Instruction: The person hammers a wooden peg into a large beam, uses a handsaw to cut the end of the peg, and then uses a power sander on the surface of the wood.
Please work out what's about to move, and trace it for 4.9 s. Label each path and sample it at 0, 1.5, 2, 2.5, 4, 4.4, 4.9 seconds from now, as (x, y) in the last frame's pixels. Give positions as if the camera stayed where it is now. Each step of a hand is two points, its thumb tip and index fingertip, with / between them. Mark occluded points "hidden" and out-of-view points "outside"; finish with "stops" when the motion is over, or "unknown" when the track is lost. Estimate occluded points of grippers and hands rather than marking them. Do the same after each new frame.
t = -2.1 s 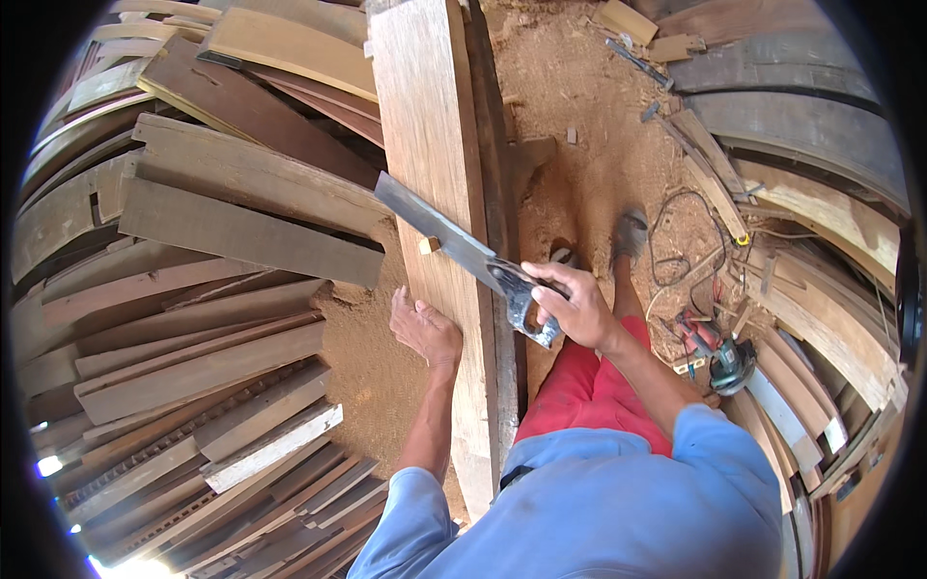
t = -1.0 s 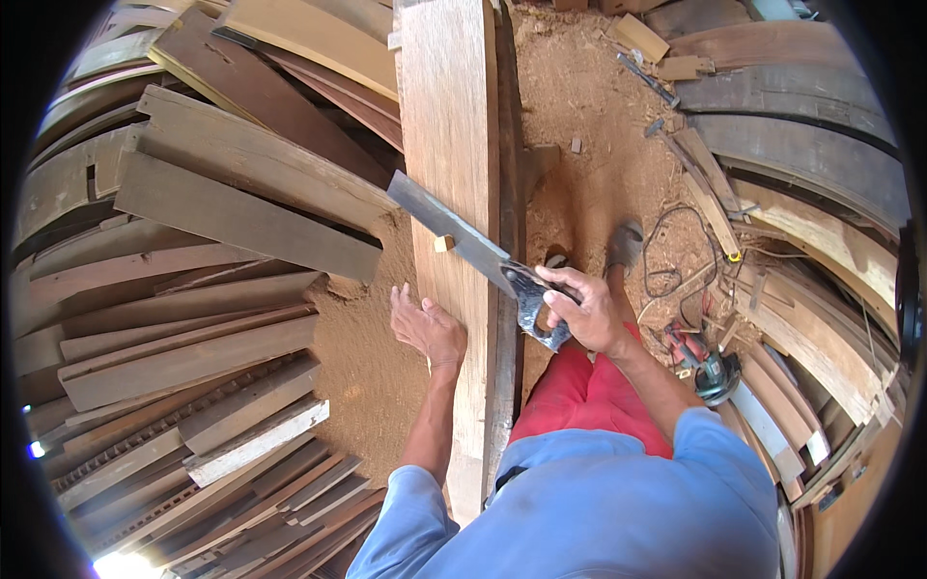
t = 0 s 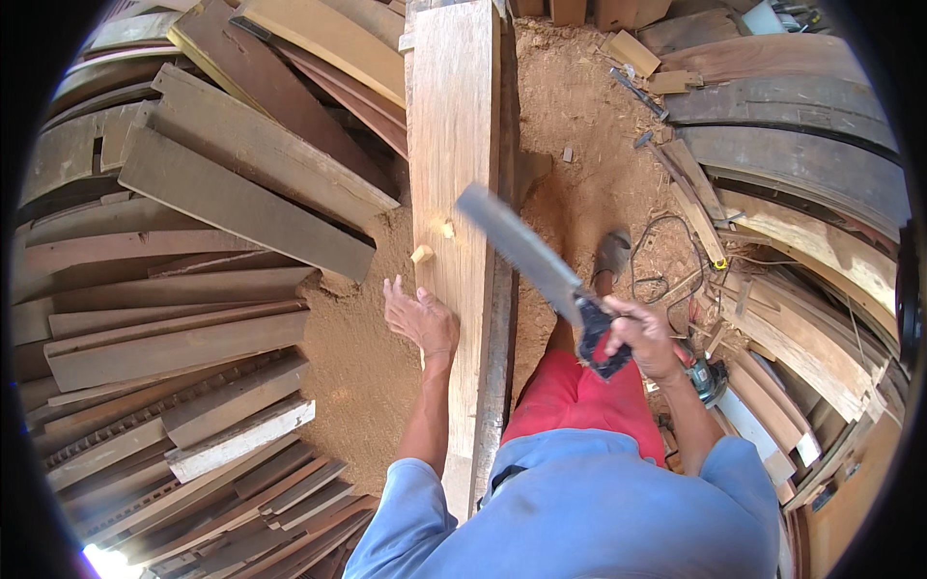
handsaw with dark handle: (543, 271) (653, 137) (691, 103) (694, 94) stops
hammer with wooden handle: (663, 161) (663, 161) (663, 161) (663, 161) (538, 230) (519, 221) (512, 199)
left hand: (425, 291)/(397, 281) (485, 271)/(434, 235) (476, 282)/(420, 251) (482, 286)/(425, 257) (499, 291)/(426, 256) (504, 293)/(433, 249) (513, 299)/(443, 254)
right hand: (616, 323)/(605, 300) (668, 148)/(669, 145) (707, 103)/(704, 94) (679, 149)/(674, 142) (556, 274)/(554, 247) (534, 255)/(555, 242) (528, 255)/(547, 236)

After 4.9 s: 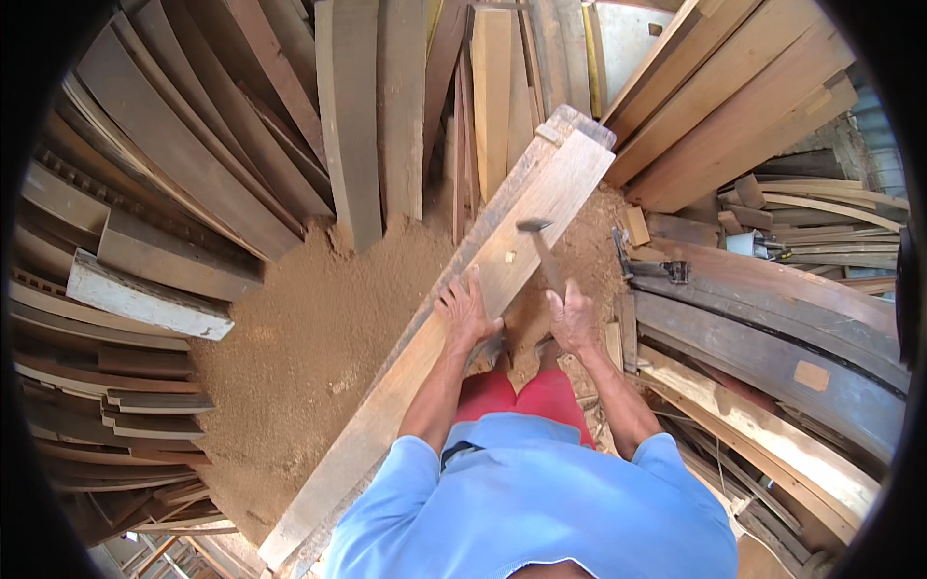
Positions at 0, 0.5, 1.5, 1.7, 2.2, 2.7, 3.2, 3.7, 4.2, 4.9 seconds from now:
hammer with wooden handle: (547, 261) (563, 273) (537, 252) (558, 255) (575, 248) (554, 253) (546, 267) (555, 254) (569, 254) (570, 253)
left hand: (497, 326)/(472, 268) (501, 321)/(468, 262) (448, 317)/(419, 293) (467, 340)/(441, 309) (474, 343)/(452, 306) (491, 357)/(474, 300) (497, 358)/(473, 302) (498, 357)/(474, 300) (495, 355)/(469, 293) (470, 344)/(457, 286)
right hand: (552, 293)/(563, 290) (557, 303)/(566, 304) (514, 264)/(514, 269) (537, 266)/(536, 270) (555, 264)/(556, 270) (558, 287)/(561, 280) (553, 288)/(551, 269) (558, 280)/(553, 267) (563, 273)/(561, 272) (563, 279)/(560, 269)

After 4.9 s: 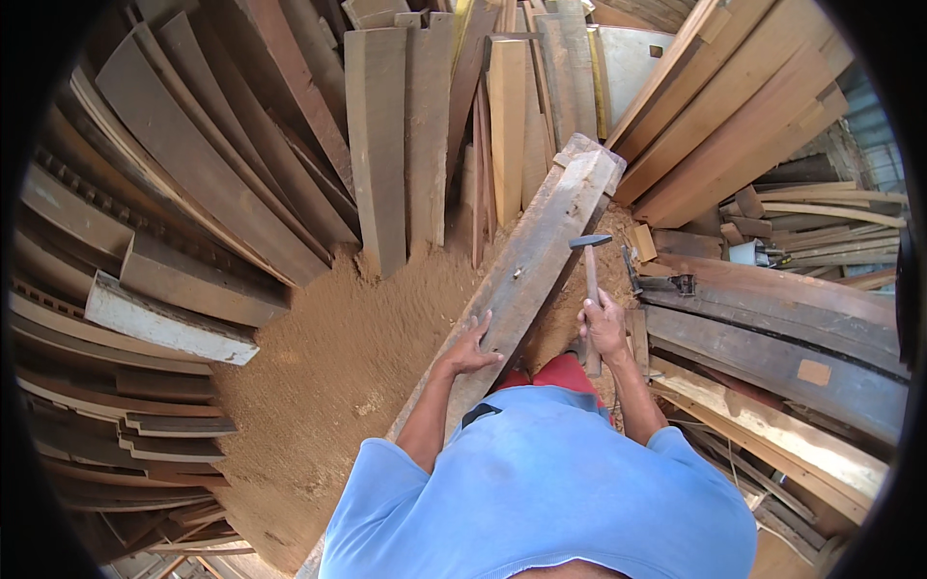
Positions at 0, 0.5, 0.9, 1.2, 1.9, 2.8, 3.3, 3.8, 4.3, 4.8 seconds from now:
hammer with wooden handle: (591, 276) (591, 293) (585, 302) (587, 304) (614, 316) (597, 319) (587, 339) (605, 310) (605, 317) (589, 296)
long pale wooden beam: (485, 333) (482, 311) (480, 310) (477, 314) (489, 341) (492, 342) (493, 342) (496, 334) (494, 339) (479, 336)
left hand: (500, 364)/(486, 310) (480, 351)/(456, 322) (482, 351)/(458, 323) (477, 348)/(457, 317) (485, 335)/(483, 327) (484, 339)/(488, 333) (484, 339)/(485, 333) (489, 334)/(475, 328) (495, 342)/(462, 327) (479, 353)/(451, 329)
right hand: (587, 301)/(583, 291) (586, 316)/(582, 306) (582, 323)/(578, 312) (582, 326)/(578, 314) (596, 338)/(601, 327) (581, 340)/(590, 332) (572, 345)/(583, 340) (589, 333)/(590, 344) (589, 338)/(589, 349) (578, 322)/(579, 332)

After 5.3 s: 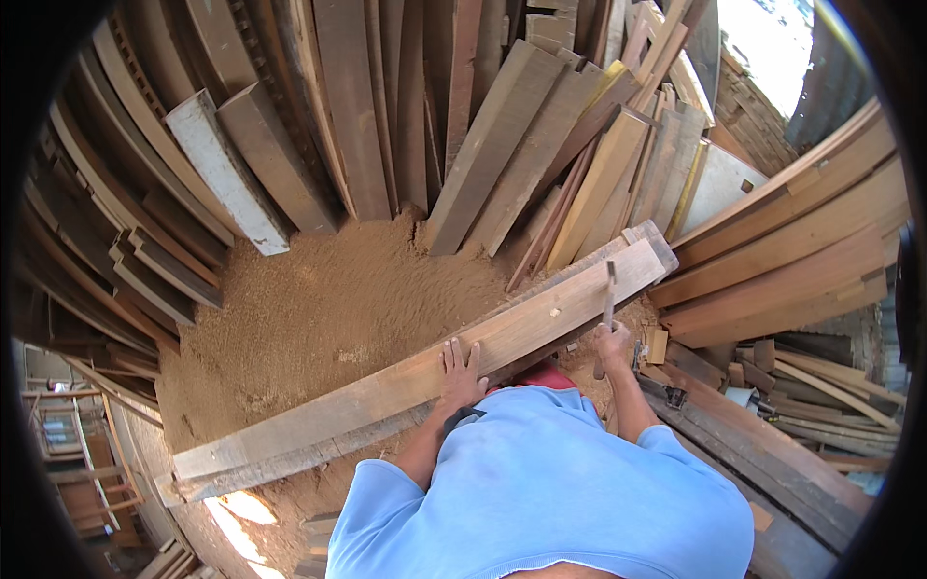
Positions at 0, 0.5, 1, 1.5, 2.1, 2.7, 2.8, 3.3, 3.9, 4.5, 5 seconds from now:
long pale wooden beam: (442, 369) (378, 400) (378, 400) (378, 400) (334, 422) (397, 421) (413, 417) (400, 410) (387, 423) (340, 440) (359, 432)
left hand: (486, 381)/(474, 344) (505, 370)/(477, 335) (499, 369)/(470, 337) (478, 353)/(446, 331) (390, 369)/(379, 370) (407, 405)/(395, 398) (400, 410)/(384, 400) (370, 428)/(384, 448) (396, 429)/(411, 419) (375, 435)/(384, 431) (371, 441)/(381, 427)
right hand: (603, 323)/(602, 327) (643, 334)/(642, 344) (627, 335)/(625, 344) (622, 332)/(621, 338) (589, 291)/(597, 298) (621, 334)/(625, 343) (605, 340)/(609, 349) (673, 302)/(691, 298) (648, 271)/(647, 283) (625, 264)/(629, 275) (631, 270)/(635, 280)

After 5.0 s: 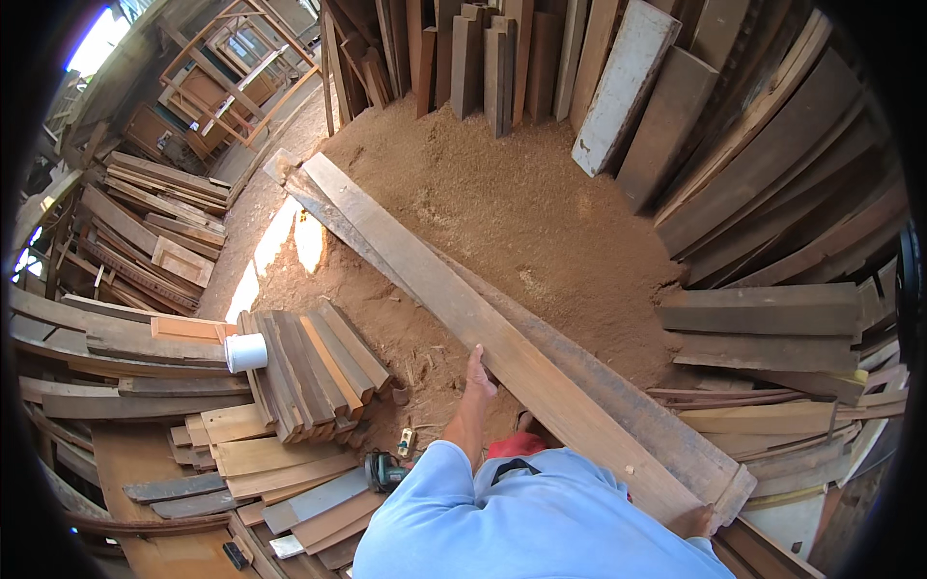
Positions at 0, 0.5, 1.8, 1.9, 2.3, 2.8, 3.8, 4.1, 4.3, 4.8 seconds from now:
long pale wooden beam: (485, 330) (493, 335) (534, 382) (534, 382) (574, 409) (583, 399) (388, 252) stops
left hand: (478, 343)/(491, 344) (503, 359)/(509, 354) (563, 382)/(569, 355) (572, 394)/(583, 367) (589, 434)/(605, 402) (576, 410)/(596, 381) (670, 462)/(700, 446) (656, 468)/(695, 455) (661, 461)/(699, 445) (658, 490)/(681, 481)
right hand: (712, 495)/(703, 502) (717, 493)/(709, 500) (637, 496)/(634, 494) (632, 501)/(628, 498) (576, 514)/(573, 512) (591, 536)/(586, 534) (522, 518)/(517, 515) (512, 506)/(507, 500) (522, 505)/(517, 499) (515, 549)/(515, 542)

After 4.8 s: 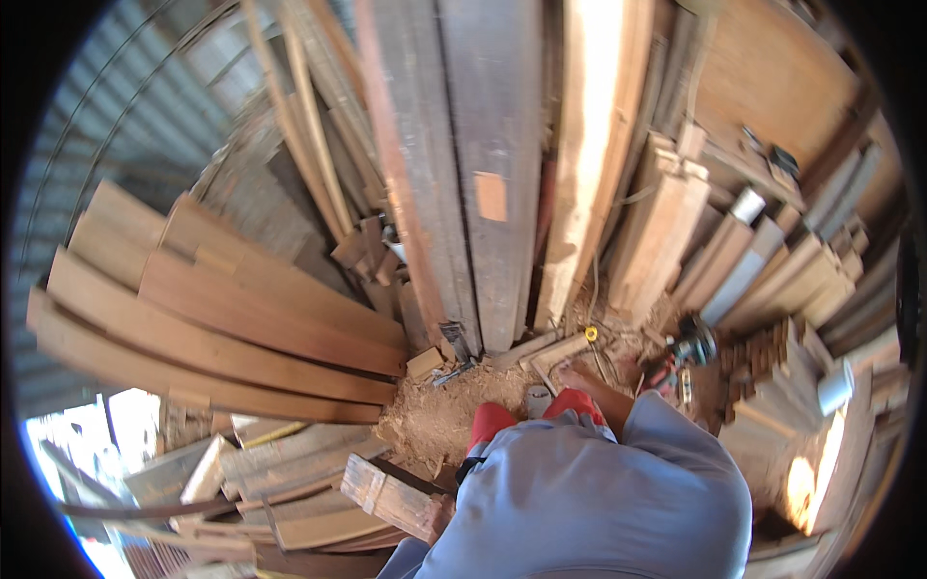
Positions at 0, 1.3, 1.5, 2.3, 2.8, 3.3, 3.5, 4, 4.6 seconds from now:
red electric planer/sander: (659, 372) (659, 372) (659, 372) (652, 377) (664, 387) (692, 439) (641, 460) (543, 536) (507, 566)
left hand: (447, 485)/(423, 489) (564, 151)/(532, 107) (553, 119)/(503, 97) (524, 87)/(475, 67) (538, 112)/(485, 98) (576, 124)/(534, 97) (578, 122)/(537, 93) (587, 212)/(572, 179) (447, 437)/(453, 435)
right hand: (555, 368)/(557, 371) (621, 430)/(619, 434) (640, 416)/(638, 420) (639, 392)/(638, 398) (652, 401)/(646, 407) (657, 447)/(671, 448) (626, 457)/(633, 455) (538, 536)/(536, 522) (498, 558)/(491, 549)

